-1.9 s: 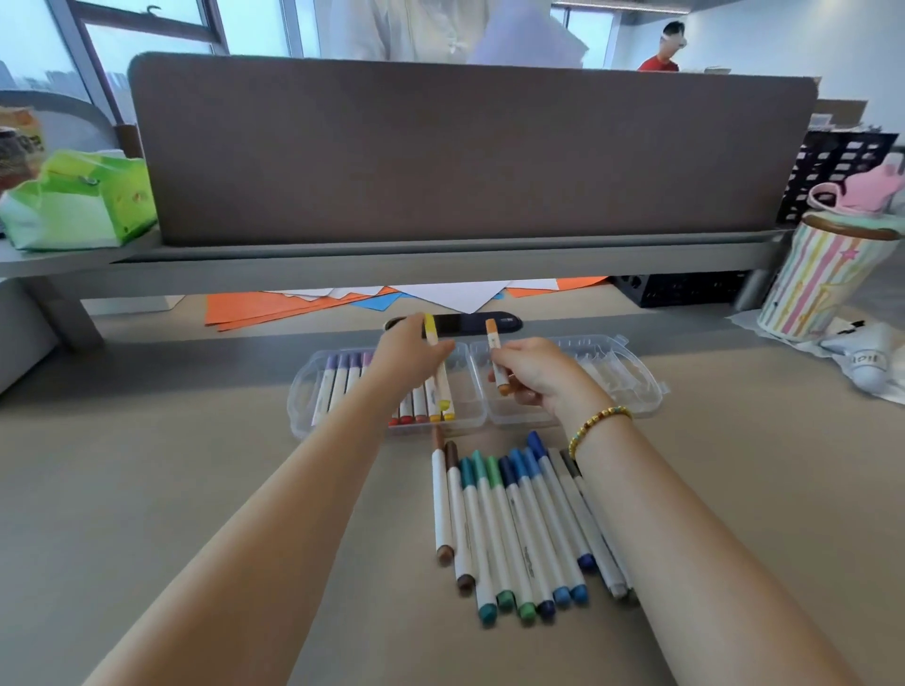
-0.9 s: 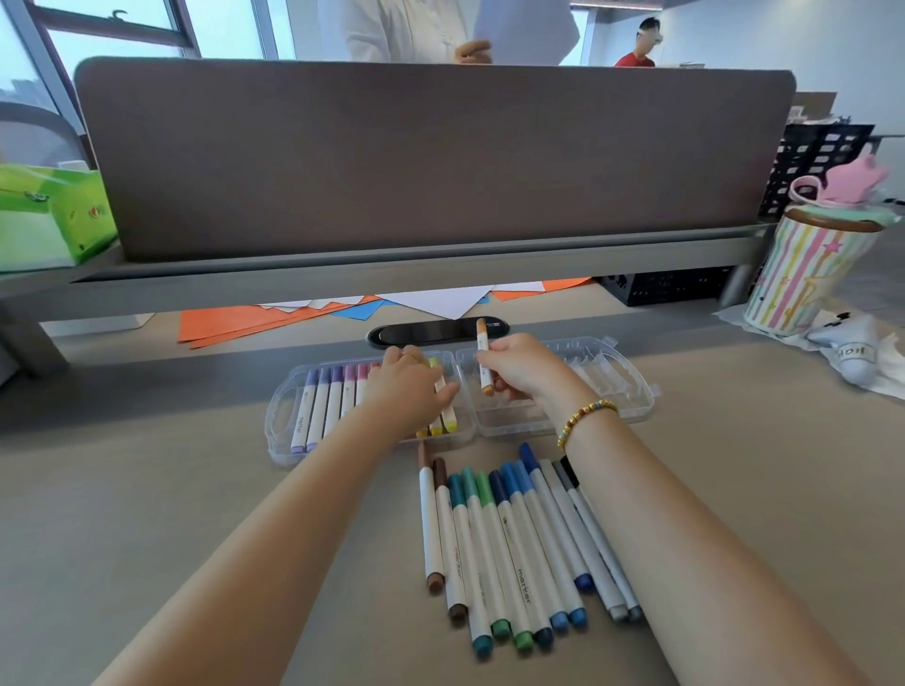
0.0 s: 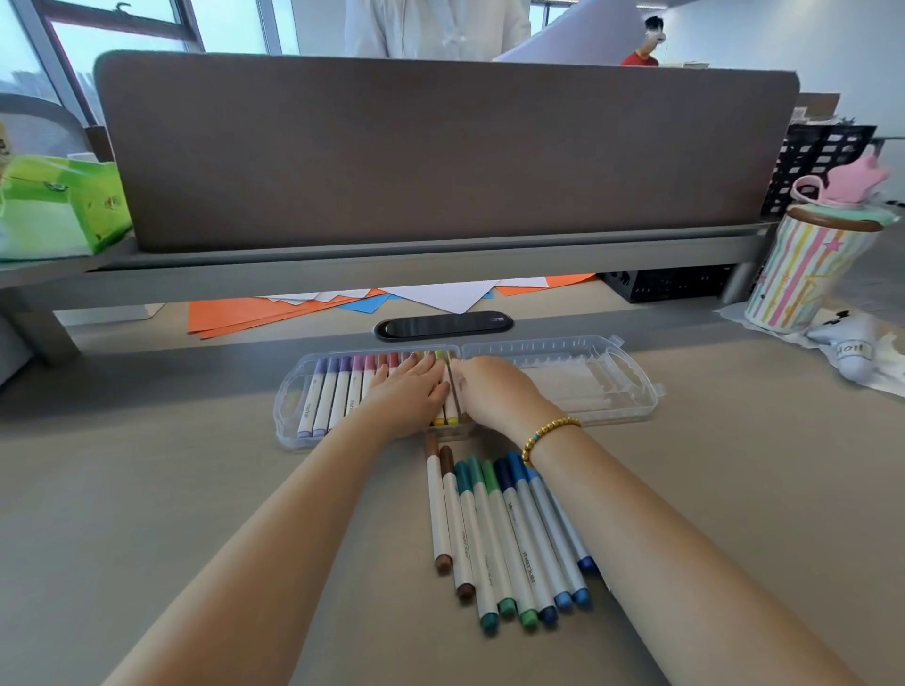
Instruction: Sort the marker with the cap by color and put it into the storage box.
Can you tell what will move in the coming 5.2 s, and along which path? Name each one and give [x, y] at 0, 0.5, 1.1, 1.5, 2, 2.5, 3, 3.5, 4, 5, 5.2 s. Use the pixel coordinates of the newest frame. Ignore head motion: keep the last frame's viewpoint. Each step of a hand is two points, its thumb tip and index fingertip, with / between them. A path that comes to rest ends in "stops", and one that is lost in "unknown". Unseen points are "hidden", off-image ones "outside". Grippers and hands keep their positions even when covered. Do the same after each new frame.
light brown-capped marker: [437, 504] [437, 504] [437, 504] [415, 500] [356, 503] [451, 398] [480, 372] [489, 400] stops
dark brown-capped marker: [455, 523] [455, 523] [455, 523] [455, 523] [447, 525] [521, 406] [539, 363] [531, 362] [510, 370] [499, 390] [504, 394]
left hand: [443, 385]/[444, 355] [446, 382]/[444, 356] [445, 443]/[423, 457] [424, 467]/[395, 490] [385, 466]/[357, 478] [455, 365]/[451, 393] [486, 345]/[467, 350] [483, 359]/[471, 350] [476, 379]/[477, 346] [481, 379]/[476, 351] [479, 395]/[475, 388]
right hand: [458, 383]/[456, 371] [462, 388]/[446, 359] [473, 442]/[470, 434] [425, 493]/[450, 461] [424, 506]/[454, 487] [508, 383]/[510, 409] [533, 344]/[533, 364] [523, 341]/[523, 357] [493, 357]/[502, 372] [489, 376]/[482, 364] [514, 376]/[502, 358]

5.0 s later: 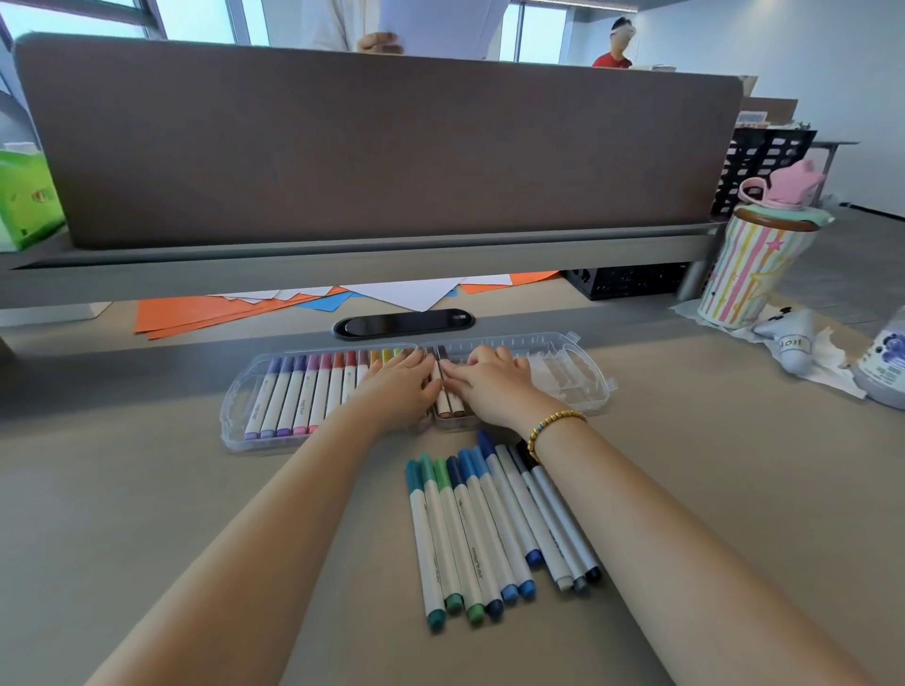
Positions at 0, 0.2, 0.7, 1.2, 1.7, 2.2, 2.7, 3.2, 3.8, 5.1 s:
teal-capped marker: [424, 545] [424, 545] [418, 536] [346, 531] [450, 384] [465, 378] [472, 398] [469, 388] [475, 396] [475, 396]
mint-capped marker: [440, 535] [440, 535] [440, 535] [426, 519] [493, 385] [515, 356] [498, 367] [485, 369] [475, 378] [489, 392]
green-capped marker: [458, 542] [458, 542] [458, 542] [458, 542] [458, 542] [458, 542] [458, 542] [458, 542] [458, 542] [404, 549]
left hand: [437, 377]/[434, 349] [433, 393]/[432, 386] [419, 486]/[391, 498] [375, 474]/[352, 488] [449, 352]/[445, 373] [466, 345]/[452, 358] [471, 363]/[462, 346] [472, 383]/[459, 350] [457, 373]/[456, 348] [422, 486]/[390, 483]
right hand: [445, 373]/[439, 361] [468, 374]/[457, 355] [432, 489]/[450, 466] [414, 503]/[432, 496] [488, 377]/[483, 393] [509, 342]/[505, 349] [487, 353]/[487, 365] [476, 360]/[484, 363] [470, 357]/[482, 356] [481, 467]/[479, 460]

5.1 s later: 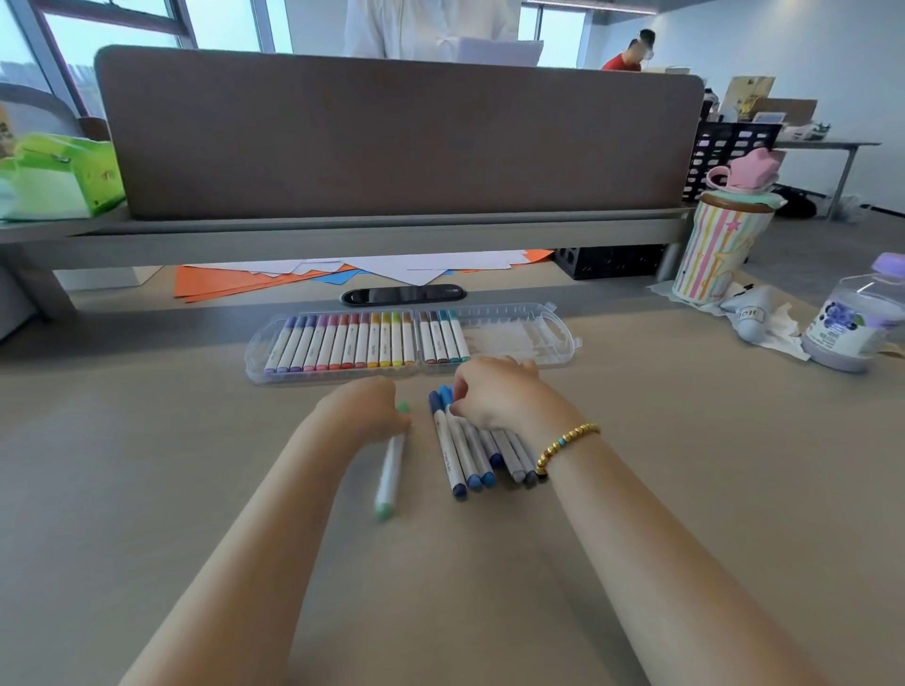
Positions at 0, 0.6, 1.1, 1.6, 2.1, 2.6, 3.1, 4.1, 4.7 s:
green-capped marker: [392, 464] [374, 380] [437, 303] [466, 306] [476, 340] [463, 334] stops
navy-capped marker: [447, 446] [445, 444] [500, 348] [508, 313] [504, 319] [493, 327] [473, 340] [472, 333] [472, 333]
blue-capped marker: [462, 447] [462, 447] [462, 447] [462, 447] [462, 447] [462, 447] [462, 447] [462, 447] [393, 443]
left hand: [408, 413]/[383, 414] [375, 346]/[374, 364] [436, 290]/[437, 306] [472, 311]/[461, 324] [476, 328]/[471, 308] [468, 329]/[460, 307] [459, 330]/[455, 309] [437, 368]/[425, 369] [419, 409]/[400, 415]
right hand: [455, 395]/[455, 393] [435, 404]/[439, 406] [492, 323]/[491, 341] [505, 294]/[503, 311] [501, 299]/[497, 315] [483, 307]/[488, 322] [465, 318]/[479, 337] [498, 337]/[495, 340] [470, 374]/[479, 384]

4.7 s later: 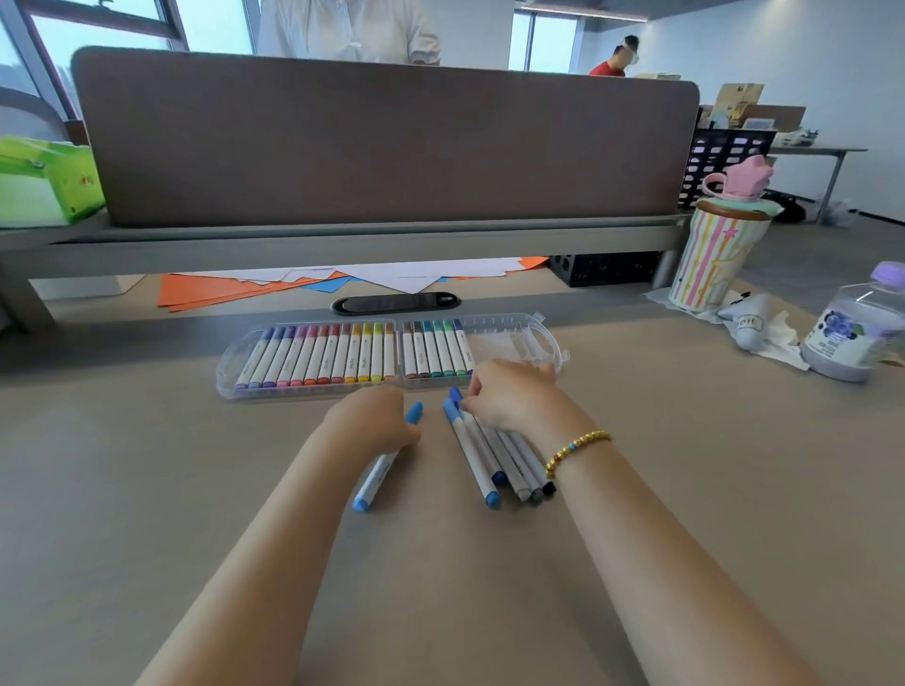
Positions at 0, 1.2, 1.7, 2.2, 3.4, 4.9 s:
blue-capped marker: [385, 461] [475, 333] [479, 345] [484, 352] stops
sky blue-capped marker: [472, 454] [520, 331] [510, 324] [513, 326] [485, 350] [486, 347]
left hand: [412, 424]/[392, 430] [466, 312]/[463, 329] [478, 320]/[466, 322] [485, 341]/[476, 318] [465, 336]/[461, 315] [461, 405]/[439, 419]
right hand: [464, 388]/[474, 398] [518, 311]/[513, 328] [510, 300]/[506, 316] [511, 299]/[507, 318] [480, 321]/[494, 336] [500, 399]/[500, 397]

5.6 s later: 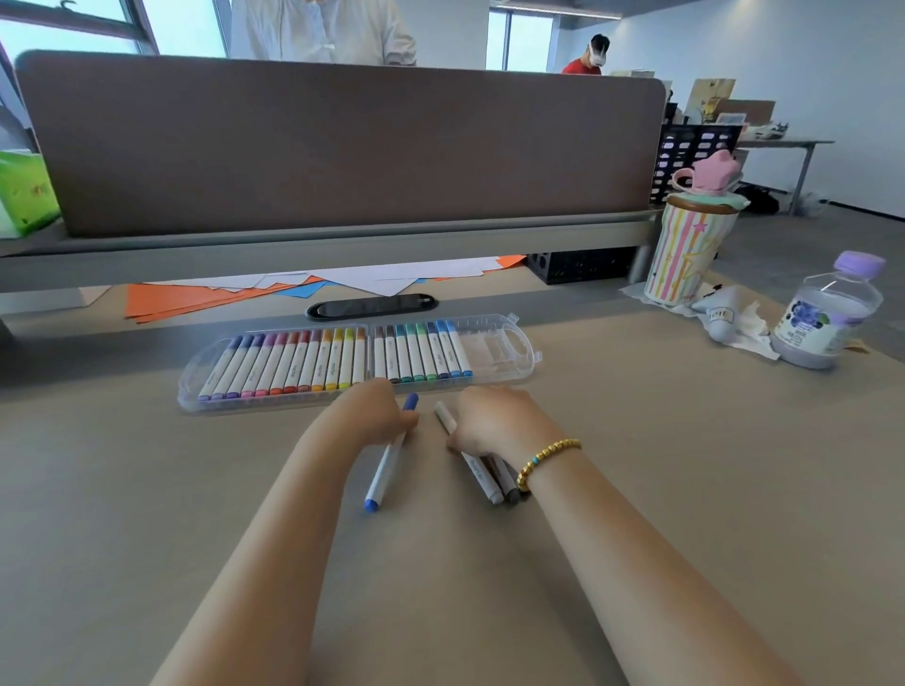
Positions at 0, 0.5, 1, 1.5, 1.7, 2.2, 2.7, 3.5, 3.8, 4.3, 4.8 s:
royal blue-capped marker: [390, 454] [434, 402] [467, 320] [476, 357] [478, 357] [479, 358] [475, 347] stops
light gray-capped marker: [470, 454] [502, 397] [517, 337] [503, 326] [508, 325] [503, 327] [480, 340] [484, 347] stops
dark gray-capped marker: [502, 478] [502, 478] [502, 478] [502, 478] [502, 478] [502, 478] [502, 478] [502, 478] [502, 478] [502, 478] [469, 411]
black-capped marker: [516, 478] [516, 478] [516, 478] [516, 478] [516, 478] [516, 478] [516, 478] [516, 478] [516, 478] [516, 478] [505, 444]
left hand: [414, 409]/[392, 428] [437, 364]/[433, 378] [468, 307]/[462, 316] [473, 324]/[460, 317] [474, 328]/[463, 312] [472, 343]/[466, 319] [466, 341]/[460, 320] [468, 342]/[468, 321] [463, 345]/[462, 322] [479, 407]/[451, 407] [463, 414]/[448, 418]
right hand: [454, 425]/[464, 421] [494, 378]/[497, 394] [511, 325]/[508, 343] [499, 314]/[496, 328] [505, 313]/[500, 327] [500, 323]/[493, 335] [481, 333]/[489, 335] [478, 341]/[490, 335] [498, 329]/[501, 336] [501, 404]/[513, 415] [482, 422]/[517, 431]

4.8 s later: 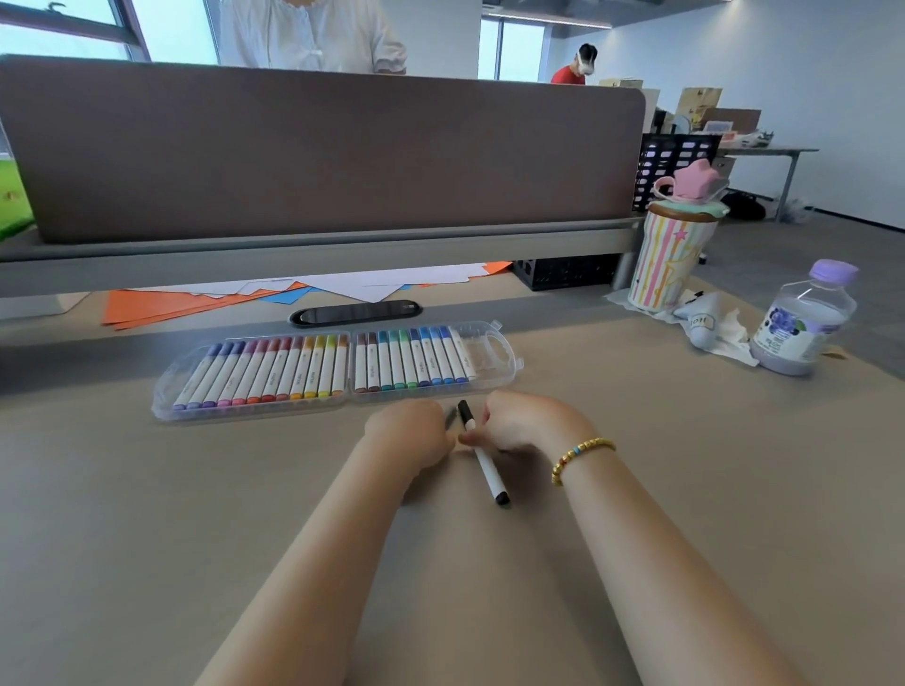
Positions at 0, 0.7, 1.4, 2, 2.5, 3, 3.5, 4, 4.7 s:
dark gray-capped marker: [448, 420] [467, 330] [480, 365] [479, 366] [467, 360] stops
black-capped marker: [484, 453] [518, 386] [527, 364] [510, 353] [473, 350] stops
left hand: [443, 423]/[429, 426] [466, 317]/[462, 331] [473, 337]/[464, 304] [476, 349]/[469, 324] [465, 345]/[465, 330] [464, 345]/[466, 328] [465, 347]/[466, 327] [465, 354]/[468, 332] [270, 368]/[273, 358]
right hand: [461, 431]/[495, 440] [513, 373]/[514, 380] [524, 351]/[523, 361] [511, 346]/[499, 359] [476, 329]/[480, 351] [482, 329]/[482, 346] [480, 346]/[471, 337] [480, 349]/[471, 339] [486, 361]/[501, 343]

